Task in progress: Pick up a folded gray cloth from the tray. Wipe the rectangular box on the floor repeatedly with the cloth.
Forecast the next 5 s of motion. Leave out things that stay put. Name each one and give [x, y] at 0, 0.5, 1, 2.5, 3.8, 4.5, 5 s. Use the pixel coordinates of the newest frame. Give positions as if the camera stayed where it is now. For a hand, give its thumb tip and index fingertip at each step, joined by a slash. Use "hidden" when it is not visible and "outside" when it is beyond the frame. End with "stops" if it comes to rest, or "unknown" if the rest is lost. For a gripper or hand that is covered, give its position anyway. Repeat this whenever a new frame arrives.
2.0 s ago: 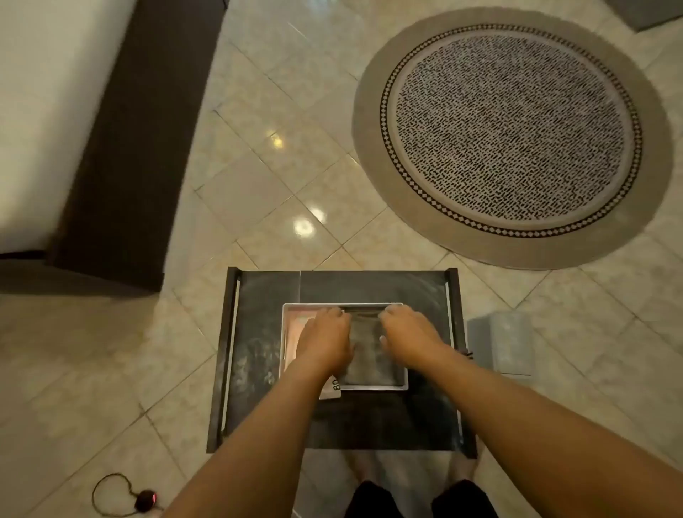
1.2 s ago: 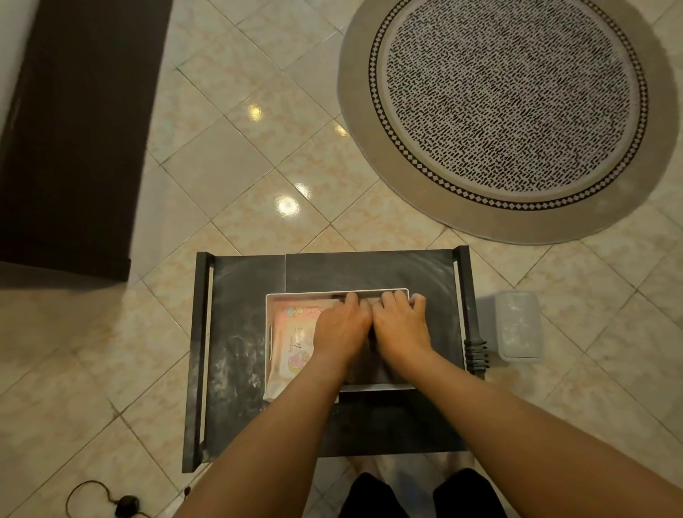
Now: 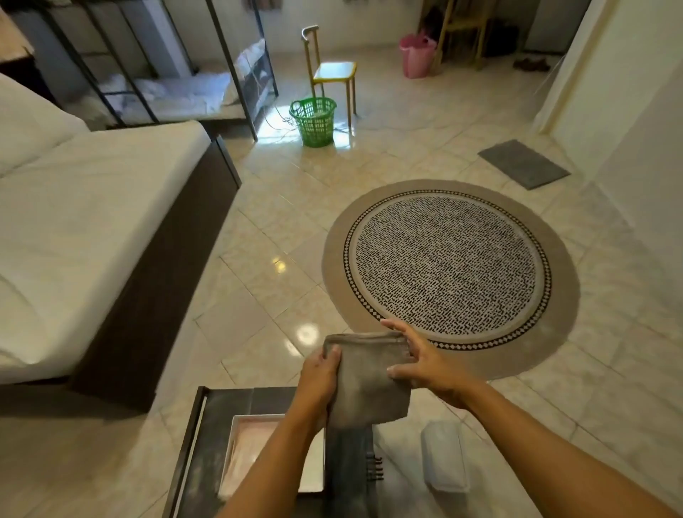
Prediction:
folded gray cloth: [367, 379] [420, 393] [434, 411] outside [422, 469] [418, 468] [416, 464]
small rectangular box with hinged lid: [445, 457] [445, 457] [445, 457] [445, 457] [425, 491] stops
left hand: [337, 343]/[349, 347] [413, 402]/[407, 373] [428, 420]/[416, 389] outside/[448, 478] [416, 453]/[401, 436] [432, 468]/[426, 442] [429, 464]/[422, 439]
right hand: [385, 371]/[379, 324] [438, 406]/[423, 375] [449, 421]/[435, 391] outside/[471, 500] [440, 463]/[434, 436] [438, 461]/[431, 438] [435, 460]/[430, 437]

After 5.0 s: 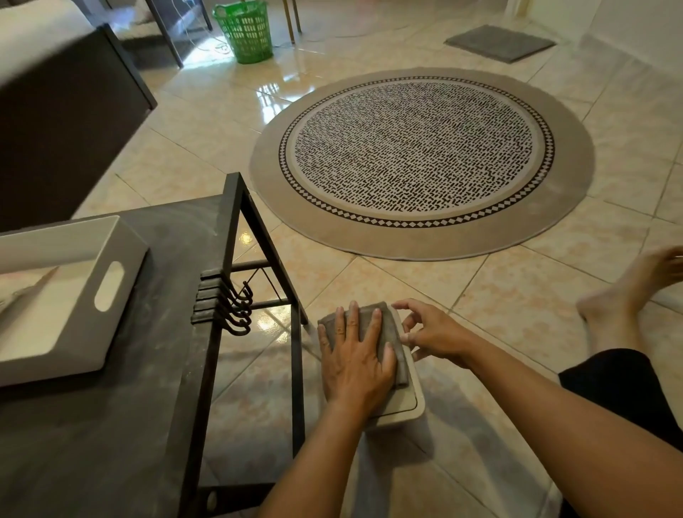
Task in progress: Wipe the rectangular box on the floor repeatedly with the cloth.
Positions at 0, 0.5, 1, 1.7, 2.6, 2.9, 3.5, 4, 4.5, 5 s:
folded gray cloth: [364, 346] [357, 344] [365, 348] [376, 347] [385, 347] [385, 347] [381, 344] [384, 345] [385, 370] [387, 374]
small rectangular box with hinged lid: [395, 397] [390, 393] [395, 397] [404, 397] [413, 395] [413, 395] [410, 390] [411, 392] [396, 340] [392, 339]
left hand: [389, 341]/[373, 302] [385, 336]/[369, 297] [397, 339]/[385, 299] [406, 340]/[393, 301] [418, 339]/[405, 299] [415, 340]/[402, 300] [409, 339]/[397, 299] [416, 339]/[403, 299] [414, 366]/[394, 322] [424, 364]/[403, 322]
right hand: [401, 339]/[391, 305] [398, 336]/[386, 304] [403, 335]/[389, 304] [418, 342]/[399, 298] [425, 331]/[406, 297] [425, 332]/[407, 296] [424, 330]/[409, 295] [424, 330]/[409, 295] [424, 340]/[409, 296] [428, 341]/[410, 296]

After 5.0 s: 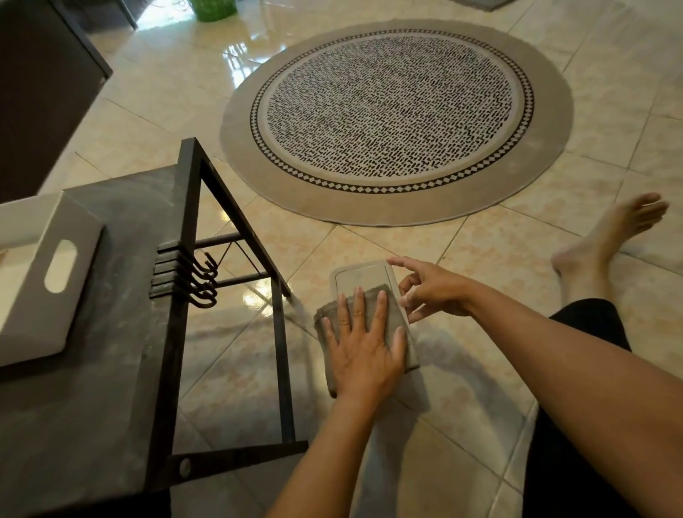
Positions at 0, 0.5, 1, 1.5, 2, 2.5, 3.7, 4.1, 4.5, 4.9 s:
folded gray cloth: [365, 337] [369, 348] [362, 341] [360, 332] [351, 299] [358, 297] [356, 326] [354, 319] [354, 326] [349, 321]
small rectangular box with hinged lid: [374, 304] [371, 302] [370, 303] [374, 300] [388, 345] [389, 342] [388, 305] [398, 309] [411, 321] [400, 325]
left hand: [400, 325]/[379, 286] [409, 340]/[384, 298] [402, 328]/[382, 289] [392, 325]/[374, 287] [387, 287]/[373, 251] [395, 288]/[386, 254] [392, 310]/[368, 275] [389, 318]/[380, 278] [403, 317]/[388, 276] [388, 318]/[377, 278]
right hand: [405, 303]/[387, 260] [402, 306]/[384, 264] [404, 306]/[389, 261] [403, 306]/[388, 261] [403, 304]/[387, 258] [403, 298]/[385, 256] [412, 305]/[407, 263] [404, 259]/[380, 239] [420, 292]/[398, 269] [417, 304]/[404, 281]

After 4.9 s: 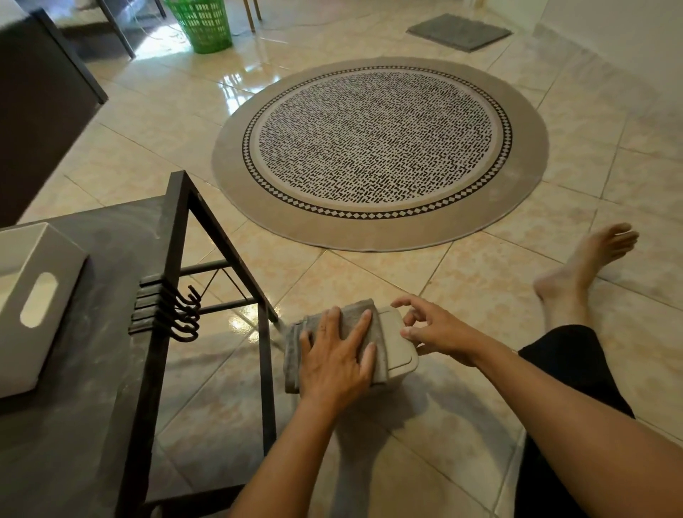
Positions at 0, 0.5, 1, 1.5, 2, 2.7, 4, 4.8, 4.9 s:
folded gray cloth: [335, 349] [348, 351] [361, 346] [333, 346] [337, 347] [350, 339] [321, 338] [347, 346] [349, 346]
small rectangular box with hinged lid: [386, 352] [383, 350] [359, 354] [377, 340] [375, 336] [350, 346] [364, 341] [344, 345] [345, 346]
left hand: [373, 347]/[363, 305] [389, 347]/[368, 307] [398, 340]/[386, 298] [367, 339]/[350, 299] [376, 338]/[356, 298] [388, 330]/[371, 291] [355, 322]/[333, 289] [381, 339]/[365, 300] [384, 338]/[370, 300]
right hand: [403, 331]/[390, 308] [402, 330]/[388, 306] [406, 338]/[390, 304] [401, 337]/[391, 305] [395, 332]/[385, 301] [397, 333]/[380, 301] stops

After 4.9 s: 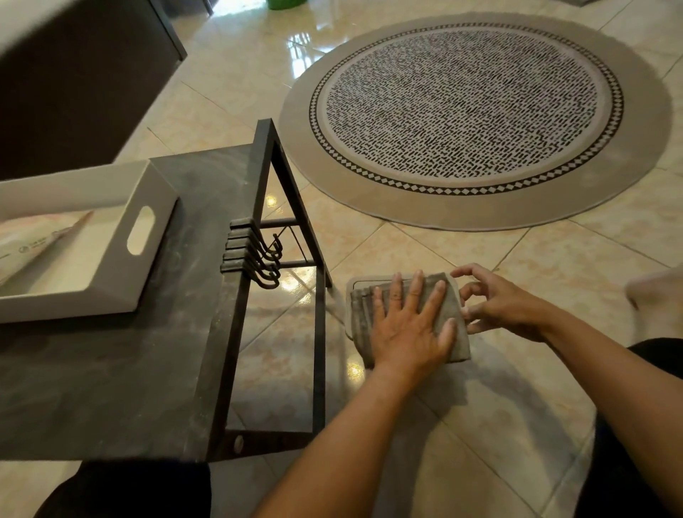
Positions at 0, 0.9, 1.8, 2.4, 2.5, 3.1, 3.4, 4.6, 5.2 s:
folded gray cloth: [412, 320] [389, 304] [409, 315] [401, 325] [403, 321] [401, 306] [397, 302] [407, 318] [411, 310]
small rectangular box with hinged lid: [406, 320] [426, 320] [405, 315] [408, 307] [412, 305] [437, 332] [435, 342] [427, 313] [418, 307]
left hand: [452, 319]/[440, 277] [427, 294]/[414, 257] [453, 309]/[428, 267] [444, 328]/[420, 283] [445, 328]/[427, 283] [436, 307]/[419, 267] [429, 304]/[413, 262] [420, 320]/[401, 277] [447, 307]/[437, 267]
right hand: [460, 317]/[446, 279] [461, 315]/[447, 279] [465, 316]/[453, 269] [465, 319]/[455, 273] [464, 301]/[453, 275] [462, 309]/[447, 293] [451, 309]/[436, 272] [447, 298]/[435, 259] [453, 305]/[433, 260]

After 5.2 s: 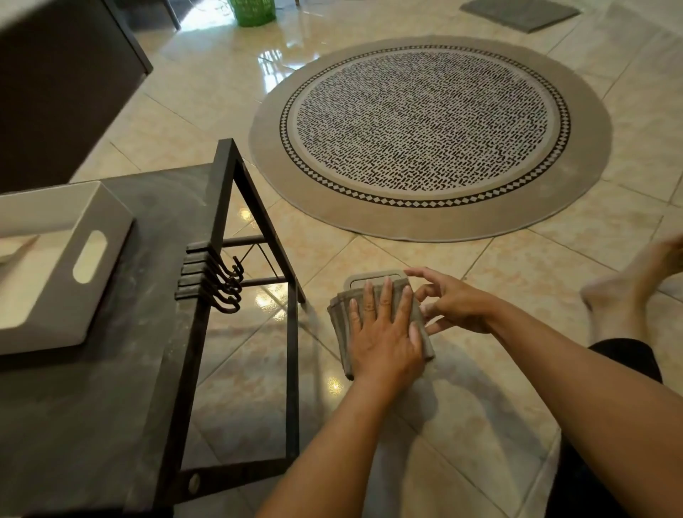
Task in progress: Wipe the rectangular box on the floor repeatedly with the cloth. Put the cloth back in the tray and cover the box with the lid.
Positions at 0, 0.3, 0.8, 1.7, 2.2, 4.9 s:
folded gray cloth: [381, 325] [376, 313] [382, 343] [104, 226] [23, 251] [47, 267]
small rectangular box with hinged lid: [386, 323] [404, 359] [382, 295] [385, 344] stops
left hand: [415, 320]/[404, 281] [410, 307]/[397, 269] [357, 327]/[343, 326] outside outside unknown
right hand: [422, 318]/[402, 274] [420, 316]/[401, 274] [422, 312]/[406, 271] [86, 156]/[8, 35] [4, 205]/outside unknown

